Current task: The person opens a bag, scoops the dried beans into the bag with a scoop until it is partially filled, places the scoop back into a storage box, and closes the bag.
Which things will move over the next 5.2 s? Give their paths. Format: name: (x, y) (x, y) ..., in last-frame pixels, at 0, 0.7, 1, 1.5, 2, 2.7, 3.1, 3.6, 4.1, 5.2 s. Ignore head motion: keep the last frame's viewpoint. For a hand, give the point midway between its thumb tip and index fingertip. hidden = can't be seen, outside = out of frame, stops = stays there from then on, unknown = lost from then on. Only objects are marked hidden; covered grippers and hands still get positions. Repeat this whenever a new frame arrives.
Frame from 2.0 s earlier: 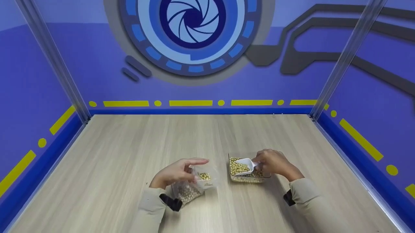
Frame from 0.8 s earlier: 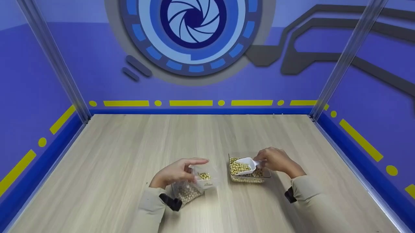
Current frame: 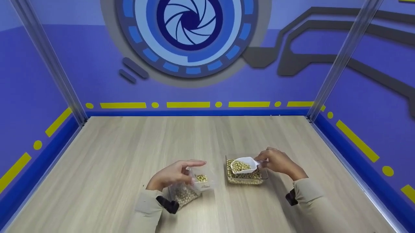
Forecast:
white plastic scoop: (245, 165) (245, 163) (246, 161) (235, 162) (222, 167) (220, 167) (219, 168) (219, 167) stops
right hand: (259, 167) (258, 165) (259, 164) (248, 163) (237, 166) (235, 165) (234, 165) (233, 163) (233, 163) (236, 161)

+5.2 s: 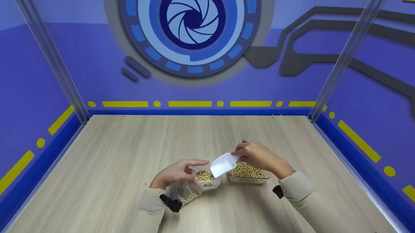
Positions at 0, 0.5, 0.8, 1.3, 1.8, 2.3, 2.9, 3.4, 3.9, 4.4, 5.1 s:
white plastic scoop: (224, 164) (230, 161) (237, 158) (253, 157) (258, 159) (261, 159) (259, 161) (258, 162) (255, 163) (251, 163) (247, 163)
right hand: (238, 160) (245, 158) (251, 156) (265, 155) (270, 156) (271, 157) (269, 156) (269, 158) (268, 164) (264, 164) (257, 163)

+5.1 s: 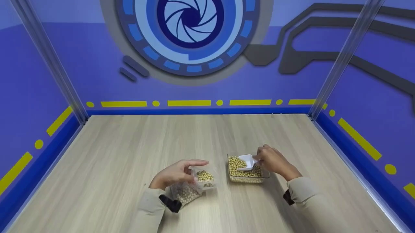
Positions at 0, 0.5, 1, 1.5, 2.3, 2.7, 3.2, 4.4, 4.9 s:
white plastic scoop: (246, 162) (244, 162) (244, 162) (243, 164) (243, 165) (244, 165) (245, 165) (245, 161) (235, 161)

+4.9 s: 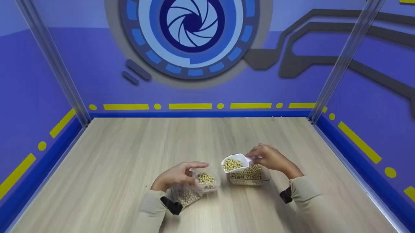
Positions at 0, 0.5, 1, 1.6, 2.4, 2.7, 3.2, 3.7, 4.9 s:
white plastic scoop: (236, 163) (224, 168) (221, 169) (221, 169) (221, 169) (222, 168) (222, 167) (222, 165) (241, 158)
right hand: (250, 163) (239, 165) (236, 166) (235, 165) (235, 164) (235, 164) (234, 162) (235, 160) (255, 155)

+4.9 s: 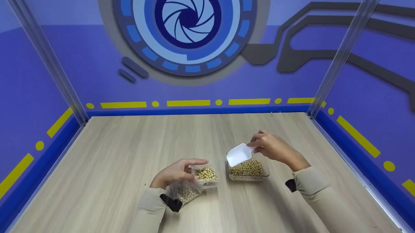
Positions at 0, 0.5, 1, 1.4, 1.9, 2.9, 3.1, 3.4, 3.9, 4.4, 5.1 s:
white plastic scoop: (239, 155) (253, 157) (258, 161) (258, 163) (256, 165) (244, 167) stops
right hand: (253, 151) (265, 153) (270, 157) (269, 158) (267, 161) (255, 166) stops

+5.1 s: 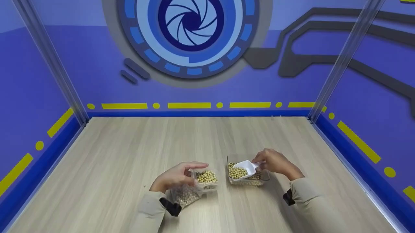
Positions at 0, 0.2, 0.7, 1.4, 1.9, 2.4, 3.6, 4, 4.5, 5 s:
white plastic scoop: (244, 170) (245, 170) (244, 170) (245, 170) (244, 169) (245, 169) (238, 163) (232, 165) (224, 168) (219, 170)
right hand: (257, 168) (258, 168) (257, 168) (257, 167) (257, 168) (258, 167) (251, 163) (245, 163) (238, 166) (234, 167)

